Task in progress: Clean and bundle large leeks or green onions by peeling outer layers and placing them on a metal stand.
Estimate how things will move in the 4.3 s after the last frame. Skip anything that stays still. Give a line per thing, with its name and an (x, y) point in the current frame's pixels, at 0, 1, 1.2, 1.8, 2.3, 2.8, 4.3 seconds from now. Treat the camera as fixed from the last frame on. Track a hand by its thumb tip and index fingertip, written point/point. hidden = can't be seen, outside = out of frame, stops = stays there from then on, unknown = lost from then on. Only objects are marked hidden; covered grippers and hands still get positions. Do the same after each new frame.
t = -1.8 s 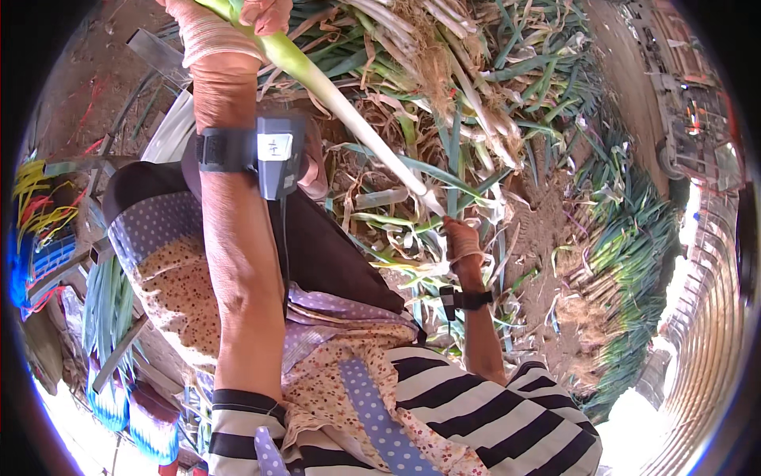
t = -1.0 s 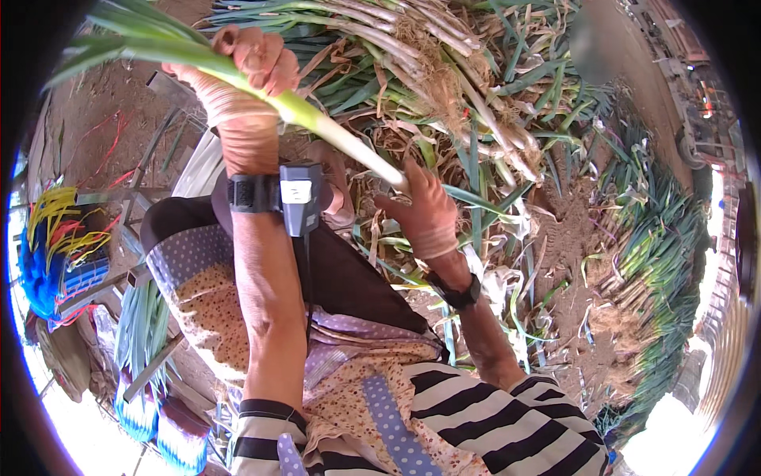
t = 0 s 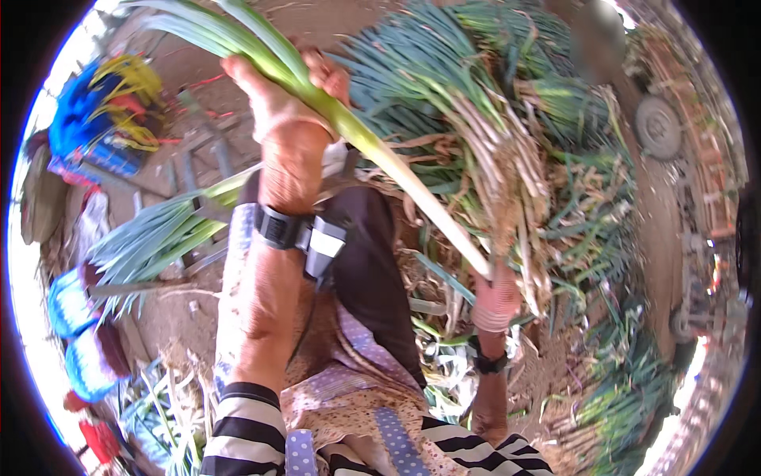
trimmed leek with straight white stalk: (345, 123) (206, 205) (218, 194) hidden hidden hidden hidden
long leek with slightly curved stalk: hidden hidden hidden hidden (466, 131) (490, 144) (495, 176)
left hand: (227, 58)/(301, 52) (174, 210)/(186, 207) (195, 214)/(208, 217) (427, 68)/(450, 81) (474, 144)/(483, 160) (466, 141)/(484, 162) (468, 124)/(501, 148)
right hand: (482, 276)/(495, 262) (456, 332)/(463, 331) (455, 333)/(461, 331) (478, 236)/(482, 236) (483, 174)/(495, 178) (569, 278)/(569, 281) (522, 339)/(505, 337)

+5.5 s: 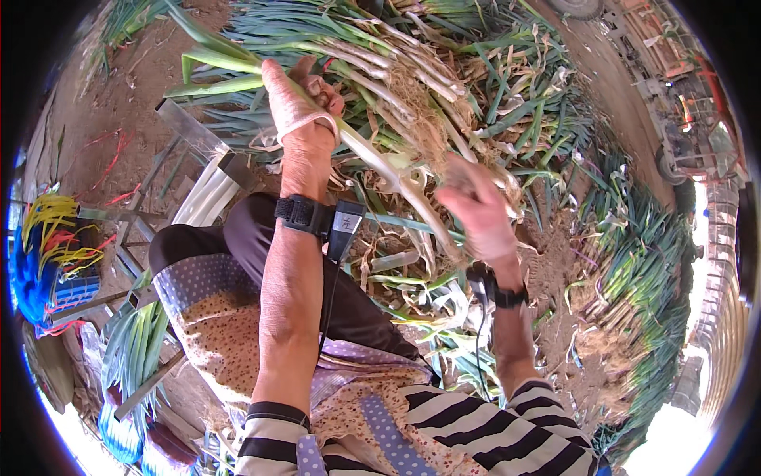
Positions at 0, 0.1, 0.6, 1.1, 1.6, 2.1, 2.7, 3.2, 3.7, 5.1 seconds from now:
long leek with slightly curved stalk: (346, 133) (351, 135) (342, 129) (335, 132) (334, 130) (333, 129) (334, 127) (342, 132) (341, 107) (329, 111)
left hand: (266, 62)/(315, 59) (271, 58)/(320, 57) (249, 61)/(300, 51) (255, 72)/(294, 68) (254, 61)/(292, 58) (241, 66)/(287, 56) (258, 59)/(325, 55) (254, 61)/(315, 54) (289, 50)/(341, 54) (280, 61)/(320, 65)
right hand: (446, 186)/(455, 161) (414, 184)/(419, 164) (457, 271)/(470, 258) (400, 203)/(399, 196) (477, 285)/(476, 275) (476, 261)/(500, 246) (393, 177)/(389, 199) (403, 196)/(415, 179) (398, 224)/(392, 219) (420, 137)/(430, 130)

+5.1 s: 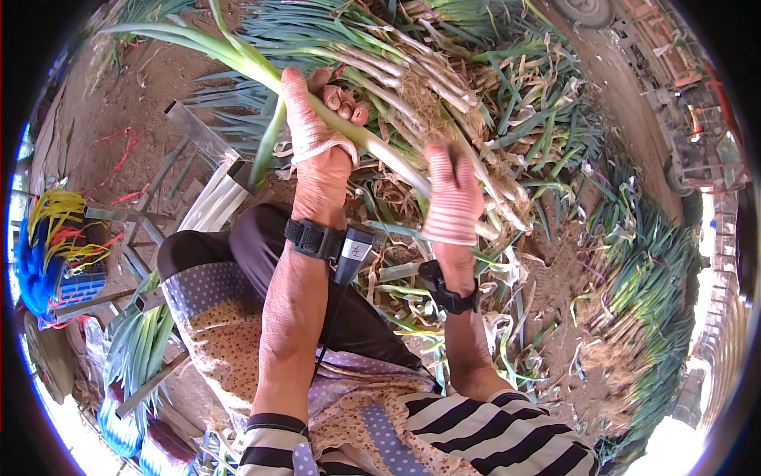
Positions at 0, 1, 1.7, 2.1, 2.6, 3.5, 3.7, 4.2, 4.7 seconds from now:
long leek with slightly curved stalk: (339, 124) (288, 115) (309, 134) (312, 129) (362, 84) (410, 73) (435, 59) (380, 112) (342, 118)
left hand: (290, 72)/(331, 76) (212, 104)/(296, 87) (199, 95)/(282, 78) (219, 89)/(304, 72) (354, 76)/(360, 61) (436, 150)/(420, 158) (437, 143)/(427, 142) (376, 77)/(392, 81) (305, 63)/(356, 67)
right hand: (431, 151)/(441, 144) (408, 185)/(409, 172) (458, 225)/(456, 233) (484, 242)/(497, 240) (405, 193)/(410, 184) (435, 180)/(435, 176) (468, 173)/(456, 174) (414, 196)/(427, 178) (453, 212)/(453, 212)

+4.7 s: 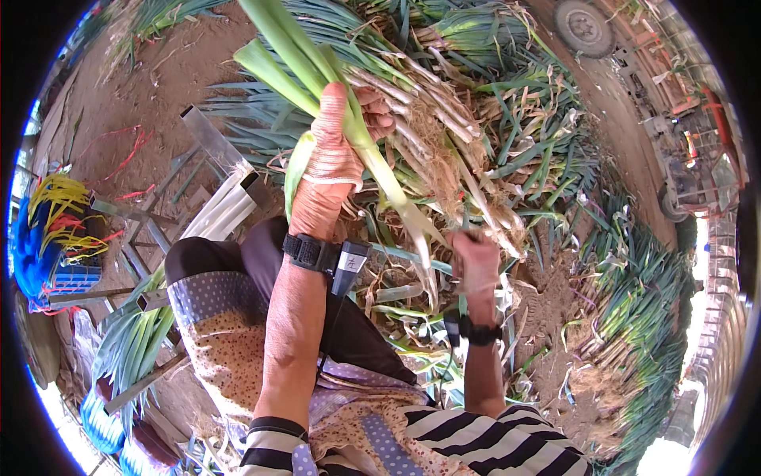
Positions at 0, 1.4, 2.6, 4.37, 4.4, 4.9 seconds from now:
long leek with slightly curved stalk: (363, 143) (369, 141) (425, 123) (339, 173) (338, 174) (331, 171)
left hand: (339, 88)/(381, 96) (319, 98)/(382, 109) (427, 158)/(436, 145) (247, 88)/(317, 97) (249, 89)/(318, 98) (255, 84)/(324, 94)
right hand: (457, 238)/(457, 238) (388, 168)/(395, 152) (454, 219)/(459, 207) (484, 336)/(489, 338) (484, 339)/(489, 341) (452, 305)/(469, 281)

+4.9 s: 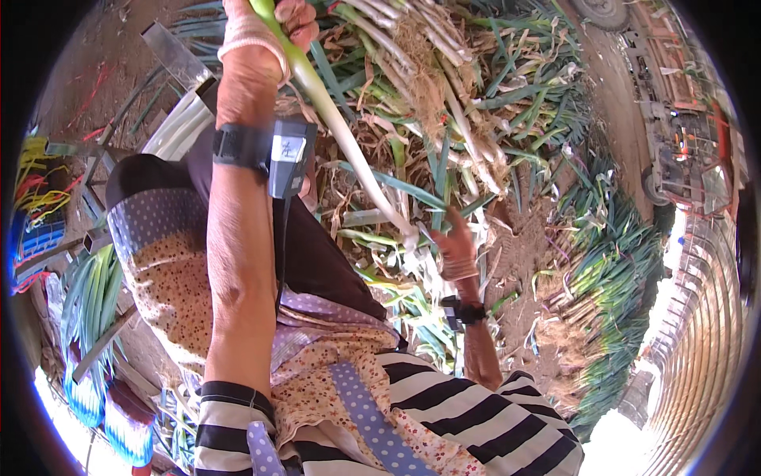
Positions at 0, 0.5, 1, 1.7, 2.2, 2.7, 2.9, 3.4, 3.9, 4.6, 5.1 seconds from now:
long leek with slightly curved stalk: (300, 69) (276, 50) (131, 59) (101, 203) (112, 199) (112, 199) (112, 199) (112, 199) (112, 199) hidden hidden
thick leek with broad fanned leaves: hidden hidden hidden hidden hidden hidden outside outside outside (539, 67) (510, 7)
right hand: (426, 234)/(445, 211) (377, 249)/(400, 242) (444, 313)/(457, 300) (423, 277)/(428, 278) (418, 219)/(422, 221) (397, 84)/(405, 84) (400, 25)/(410, 22) (377, 20)/(393, 19) (461, 56)/(483, 57) (487, 274)/(510, 275) (487, 178)/(494, 177)

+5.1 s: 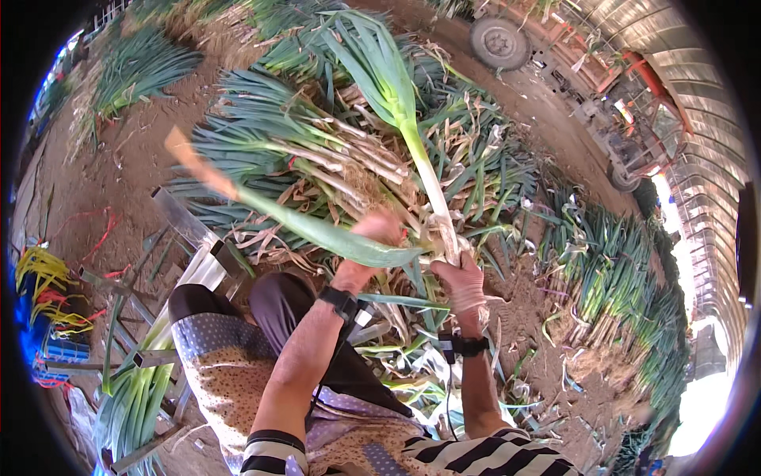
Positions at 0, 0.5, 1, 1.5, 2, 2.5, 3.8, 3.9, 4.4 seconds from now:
thick leek with broad fanned leaves: (411, 137) (370, 204) (348, 207) (326, 210) (341, 172) (358, 181) (373, 207) (364, 208) (367, 211)
left hand: (425, 236)/(423, 224) (339, 148)/(361, 157) (319, 153)/(320, 162) (294, 145)/(310, 153) (319, 164)/(334, 158) (369, 173)/(356, 159) (332, 160)/(361, 169) (324, 163)/(351, 168) (320, 176)/(360, 187)
right hand: (447, 267)/(454, 263) (425, 310)/(440, 292) (404, 281)/(400, 275) (474, 418)/(478, 410) (415, 288)/(423, 274) (415, 300)/(415, 296) (439, 322)/(452, 305) (425, 304)/(446, 281) (382, 212)/(390, 214)

